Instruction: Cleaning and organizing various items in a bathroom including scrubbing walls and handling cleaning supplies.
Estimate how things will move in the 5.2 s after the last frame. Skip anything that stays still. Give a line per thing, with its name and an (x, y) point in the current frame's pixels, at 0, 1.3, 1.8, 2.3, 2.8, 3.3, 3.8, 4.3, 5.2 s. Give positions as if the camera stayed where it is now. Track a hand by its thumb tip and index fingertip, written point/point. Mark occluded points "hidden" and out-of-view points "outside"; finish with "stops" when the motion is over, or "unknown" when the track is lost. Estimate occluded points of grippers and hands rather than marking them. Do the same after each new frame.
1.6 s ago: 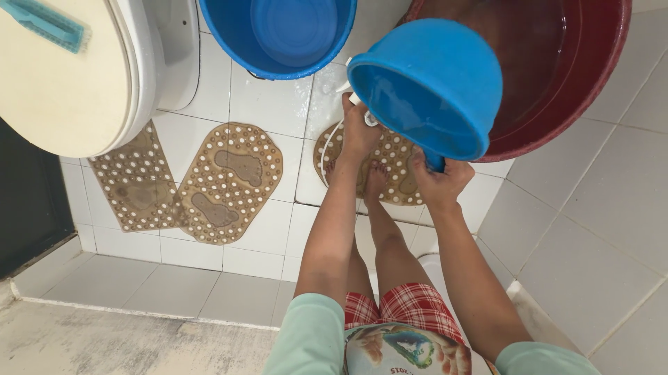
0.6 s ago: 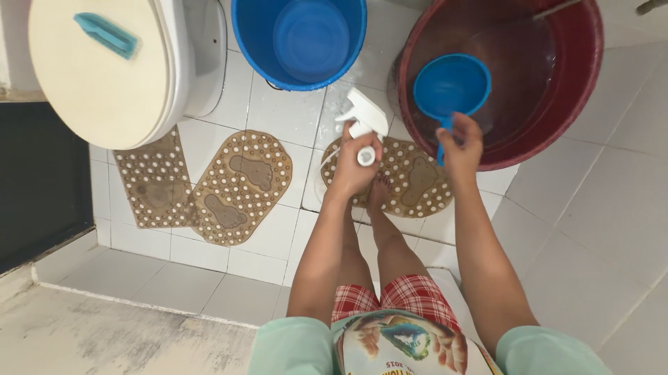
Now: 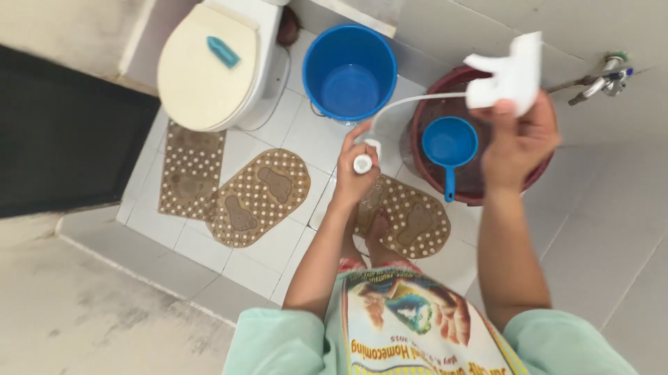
white spray bottle: (365, 160) (322, 172) (329, 203) (357, 208) (378, 198) (363, 193) (365, 194) (364, 196) (358, 194)
white trigger spray head with tube: (509, 75) (361, 170) (326, 180) (342, 149) (429, 93) (430, 112) (435, 107) (406, 106) (380, 96)
left hand: (374, 166)/(371, 163) (331, 176)/(330, 171) (356, 180)/(354, 163) (362, 195)/(366, 161) (384, 239)/(366, 142) (381, 221)/(351, 170) (380, 220)/(354, 174) (387, 224)/(359, 176) (380, 221)/(353, 173)
right hand: (506, 102)/(511, 84) (370, 189)/(374, 161) (332, 203)/(335, 174) (356, 241)/(350, 169) (357, 225)/(362, 171) (388, 172)/(414, 107) (369, 155)/(395, 113) (409, 169)/(388, 123) (406, 159)/(416, 126)

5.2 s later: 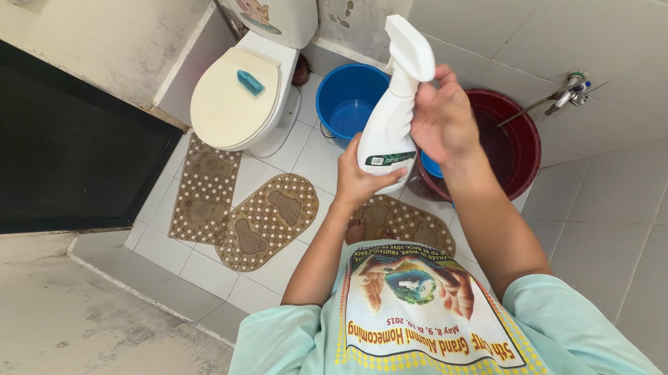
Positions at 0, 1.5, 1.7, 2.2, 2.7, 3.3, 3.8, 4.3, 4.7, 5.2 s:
white spray bottle: (387, 143) (406, 154) (403, 145) (415, 158) (394, 151) (385, 157) (373, 145) (379, 115) (304, 126) (224, 107)
white trigger spray head with tube: (408, 51) (438, 60) (427, 58) (441, 67) (421, 79) (411, 84) (401, 90) (398, 62) (308, 79) (217, 97)
left hand: (404, 171)/(380, 135) (408, 198)/(403, 151) (413, 182)/(397, 141) (415, 203)/(412, 159) (409, 179)/(386, 156) (398, 192)/(383, 160) (381, 170)/(358, 149) (384, 189)/(322, 153) (338, 160)/(289, 135) (244, 116)/(235, 114)
right hand: (429, 97)/(434, 75) (447, 93)/(397, 86) (425, 95)/(398, 90) (439, 116)/(397, 115) (395, 108)/(399, 112) (418, 110)/(398, 77) (361, 158)/(368, 128) (366, 109)/(380, 94) (301, 139)/(305, 122) (251, 113)/(251, 93)

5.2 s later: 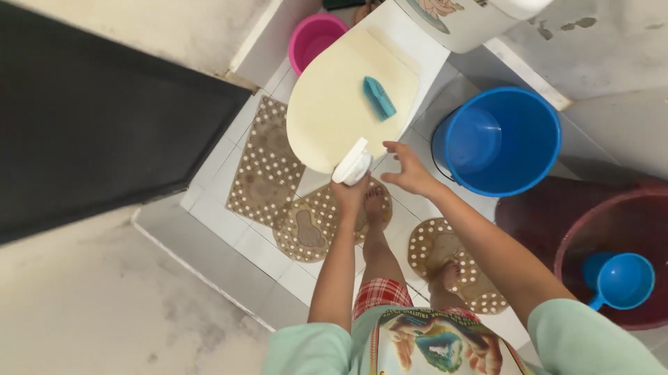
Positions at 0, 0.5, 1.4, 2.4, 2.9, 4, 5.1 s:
white spray bottle: (355, 173) (342, 123) (346, 110) stops
white trigger spray head with tube: (351, 160) (342, 116) (344, 100) stops
left hand: (369, 172)/(354, 159) (356, 129)/(334, 109) (431, 118)/(431, 111) (538, 346)/(549, 337) outside outside outside
right hand: (382, 177)/(385, 142) (421, 132)/(421, 122) outside outside outside outside outside

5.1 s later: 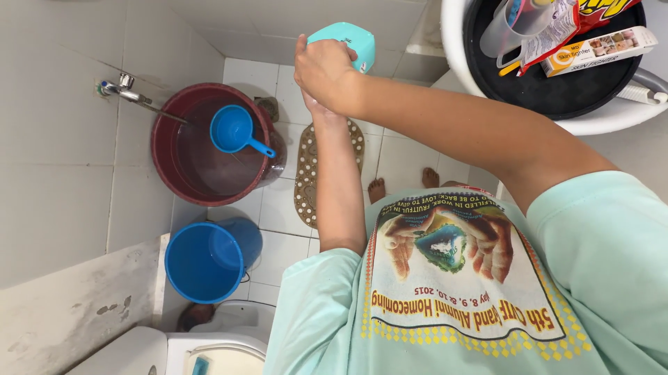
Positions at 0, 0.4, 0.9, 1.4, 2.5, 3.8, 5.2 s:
turquoise soap dish with soap pieces: (342, 47) (347, 51) (357, 76) (603, 83) (593, 65) (507, 99) hidden
left hand: (304, 64)/(302, 41) (308, 67)/(307, 43) (354, 76)/(314, 61) (558, 112)/(580, 81) (522, 113)/(520, 85) (290, 215)/(278, 213) (229, 138)/(228, 134)
right hand: (333, 81)/(303, 35) (338, 81)/(314, 45) (381, 89)/(387, 58) (610, 108)/(593, 99) (596, 85)/(612, 65) (312, 175)/(313, 167) outside

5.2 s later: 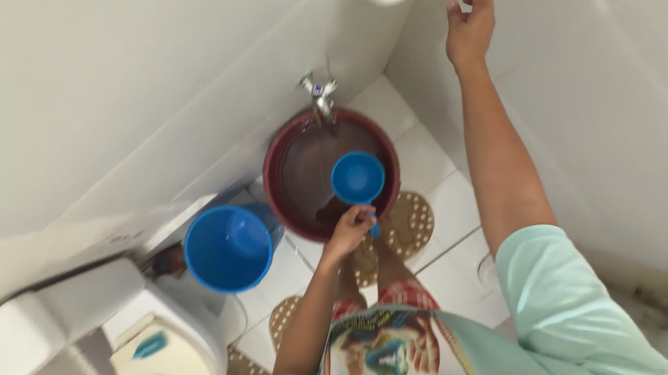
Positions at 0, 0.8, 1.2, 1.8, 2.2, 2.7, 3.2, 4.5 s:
blue plastic water dipper: (358, 177) (358, 177) (358, 177) (325, 168) (399, 179) (527, 182) (535, 174) (474, 139)
yellow disposable razor: hidden (404, 118) (403, 136) (382, 143) (392, 156) (438, 202) (442, 225) hidden
left hand: (375, 216)/(374, 208) (384, 90)/(403, 85) (372, 119)/(409, 134) (357, 122)/(387, 142) (379, 133)/(395, 160) (451, 181)/(449, 191) (461, 194)/(465, 191) (433, 187)/(439, 188)
right hand: (453, 3)/outside (435, 121)/(430, 121) (371, 215)/(375, 212) (353, 202)/(360, 200) (389, 230)/(395, 232) (475, 204)/(481, 206) (494, 185)/(500, 184) (464, 174)/(477, 167)

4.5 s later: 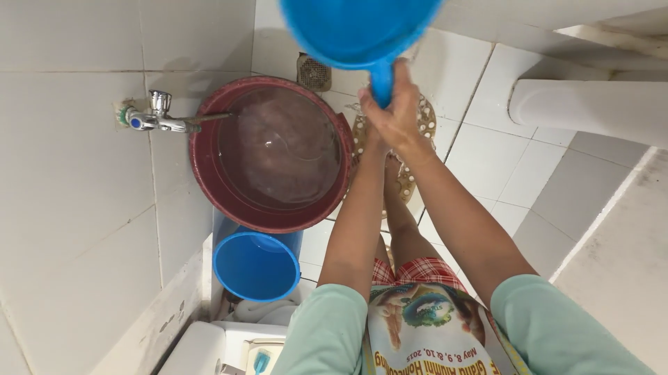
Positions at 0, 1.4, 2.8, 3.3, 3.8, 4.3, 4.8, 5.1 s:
blue plastic water dipper: (358, 26) (280, 127) (269, 102) (312, 186) stops
yellow disposable razor: hidden (374, 186) (370, 127) (403, 149) outside outside outside outside
left hand: (380, 98)/(388, 93) (348, 151)/(364, 148) (375, 137)/(374, 126) (407, 153)/(409, 134) (649, 262)/outside outside outside outside
right hand: (368, 91)/(380, 69) (336, 161)/(344, 150) (317, 151)/(326, 138) (431, 168)/(435, 150) (651, 269)/outside outside outside outside

